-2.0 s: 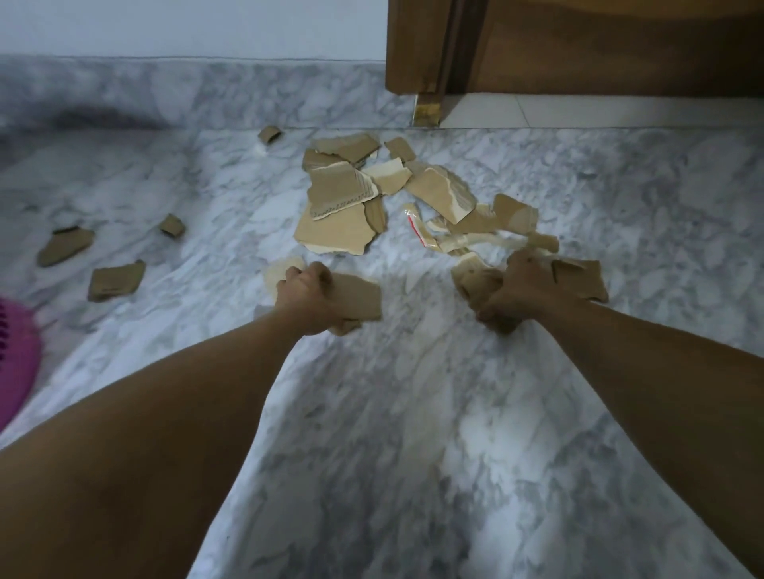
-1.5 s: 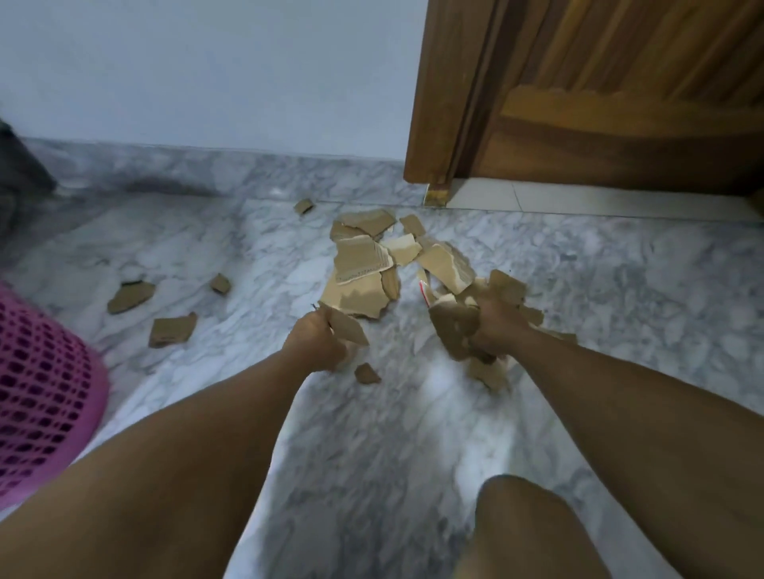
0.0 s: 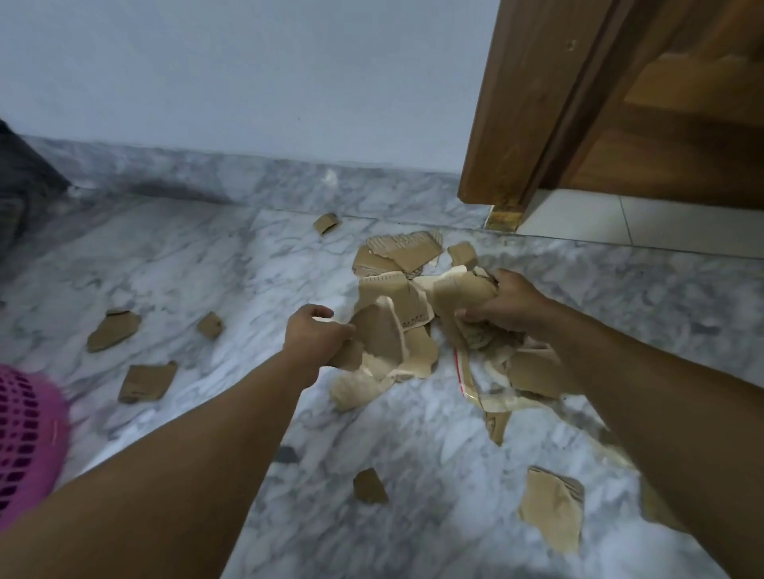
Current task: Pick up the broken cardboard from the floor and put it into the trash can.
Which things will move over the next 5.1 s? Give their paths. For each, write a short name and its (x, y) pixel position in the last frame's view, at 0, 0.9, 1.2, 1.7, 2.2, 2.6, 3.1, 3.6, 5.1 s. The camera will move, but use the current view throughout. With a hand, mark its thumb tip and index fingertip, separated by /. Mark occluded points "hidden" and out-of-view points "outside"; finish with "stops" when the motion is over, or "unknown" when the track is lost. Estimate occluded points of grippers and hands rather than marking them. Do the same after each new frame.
bunch of large flat cardboard pieces: (376, 337) (368, 328) (252, 327) outside outside hidden hidden hidden hidden
bunch of torn cardboard scraps: (468, 304) (444, 315) (381, 297) outside outside hidden hidden hidden hidden
bunch of brown cardboard scraps: (147, 382) (147, 382) (147, 382) (147, 382) (147, 382) (147, 382) (147, 382) hidden (205, 297)
cardboard scraps with red label: hidden hidden hidden (254, 403) (254, 403) (254, 403) (254, 403) (247, 400) (325, 269)
left hand: (352, 329)/(334, 318) (368, 349)/(350, 336) (247, 346)/(234, 329) outside outside outside outside (144, 379)/(145, 374) (204, 302)/(201, 284)
right hand: (456, 315)/(476, 285) (434, 326)/(430, 302) (362, 305)/(370, 268) outside outside outside (158, 300)/(180, 289) (257, 409)/(250, 361) (315, 287)/(338, 270)

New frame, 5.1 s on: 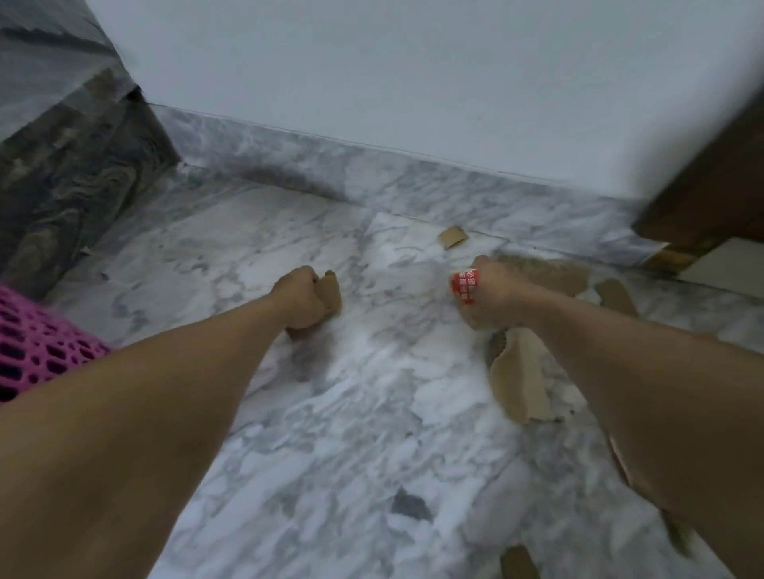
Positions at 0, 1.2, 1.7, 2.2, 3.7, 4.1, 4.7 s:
bunch of brown cardboard scraps: (320, 301) (522, 328) (560, 350) (565, 402) (225, 340) hidden outside
cardboard scraps with red label: (468, 290) (580, 342) (681, 382) (670, 447) (563, 281) hidden outside
left hand: (319, 306)/(314, 285) (535, 339)/(527, 303) (556, 358)/(552, 346) (605, 417)/(512, 380) (291, 343)/(199, 283) unknown
right hand: (451, 308)/(474, 293) (585, 333)/(577, 290) (706, 407)/(704, 382) (726, 415)/outside (513, 413)/(530, 282) unknown

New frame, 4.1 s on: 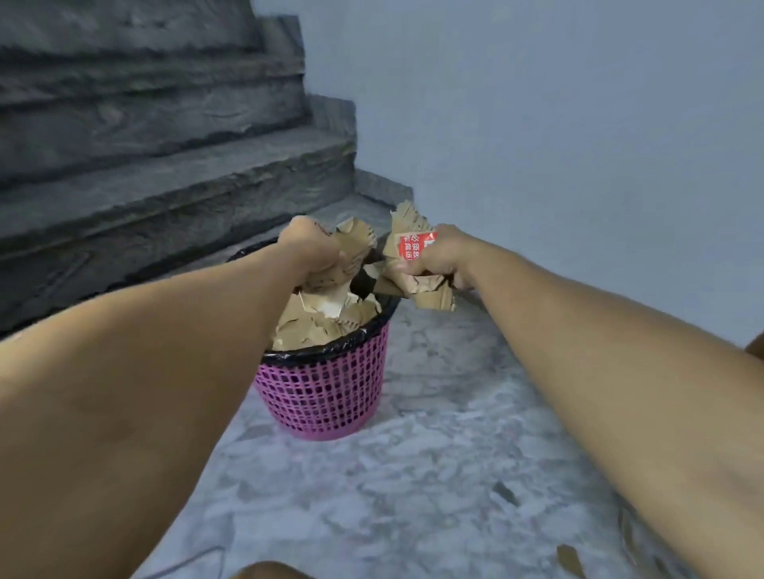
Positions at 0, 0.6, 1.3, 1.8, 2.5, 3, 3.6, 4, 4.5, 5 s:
bunch of brown cardboard scraps: (340, 263) (285, 320) hidden hidden hidden hidden hidden hidden hidden hidden
cardboard scraps with red label: (414, 257) (342, 323) stops
long cardboard strip with red edge: (639, 552) (639, 552) (639, 552) (639, 552) outside outside outside outside outside outside
left hand: (343, 253)/(331, 248) (305, 273)/(289, 289) (595, 470)/(567, 443) (595, 562)/(591, 539) (648, 562)/(655, 560) (654, 577)/outside (637, 553)/(642, 550) (660, 550)/(674, 547) (703, 546)/(710, 516) (676, 529)/(697, 522)
right hand: (397, 270)/(418, 251) (370, 280)/(379, 276) (701, 514)/(707, 513) outside outside outside outside outside outside outside

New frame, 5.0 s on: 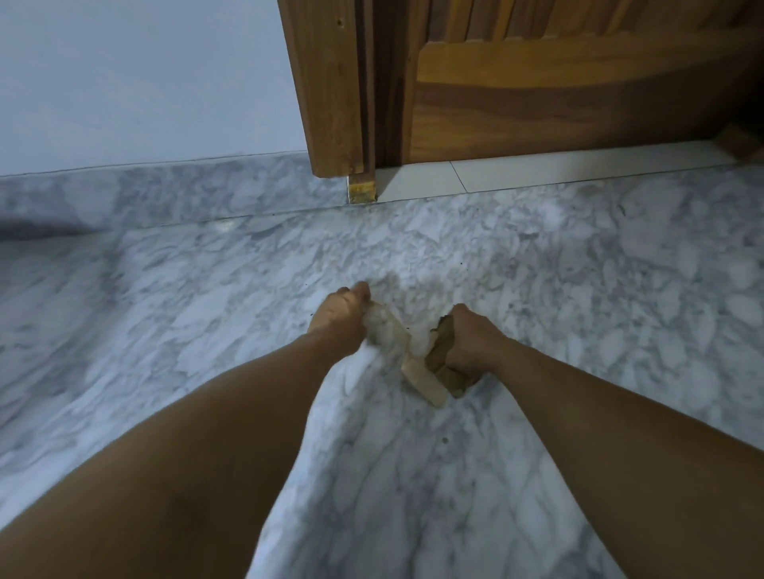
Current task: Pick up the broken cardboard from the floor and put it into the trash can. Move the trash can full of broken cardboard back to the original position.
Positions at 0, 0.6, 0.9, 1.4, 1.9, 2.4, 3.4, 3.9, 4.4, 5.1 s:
long cardboard strip with red edge: (403, 352) (80, 310) hidden hidden hidden hidden hidden hidden hidden hidden
small stack of dark cardboard pieces: (448, 358) (209, 263) outside hidden hidden hidden hidden hidden hidden hidden
left hand: (349, 312)/(361, 290) outside unknown
right hand: (443, 353)/(451, 319) (186, 250)/(207, 226) outside unknown

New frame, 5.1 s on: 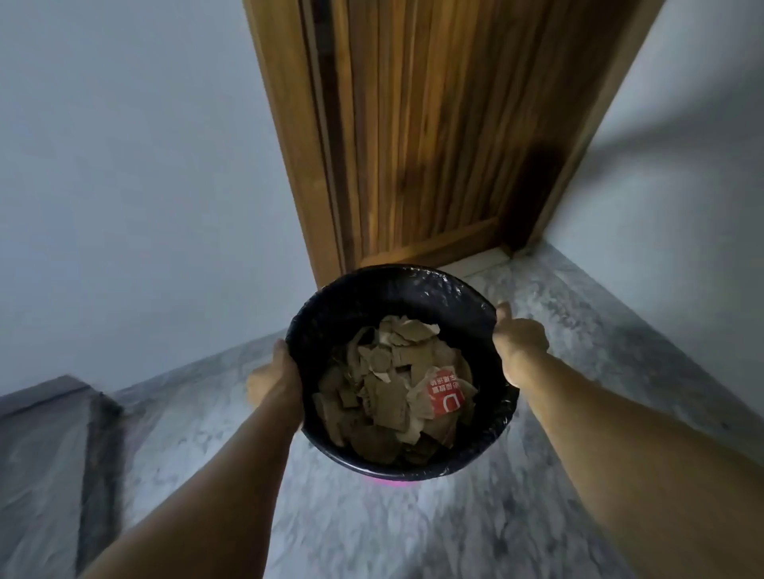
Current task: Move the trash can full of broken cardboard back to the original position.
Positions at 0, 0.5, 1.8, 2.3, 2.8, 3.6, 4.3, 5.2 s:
pink trash can with black liner: (400, 374) (519, 409) hidden hidden hidden hidden hidden hidden
left hand: (280, 341)/(296, 367) (426, 311)/(419, 343) unknown
right hand: (505, 303)/(507, 336) (747, 396)/(725, 432) unknown

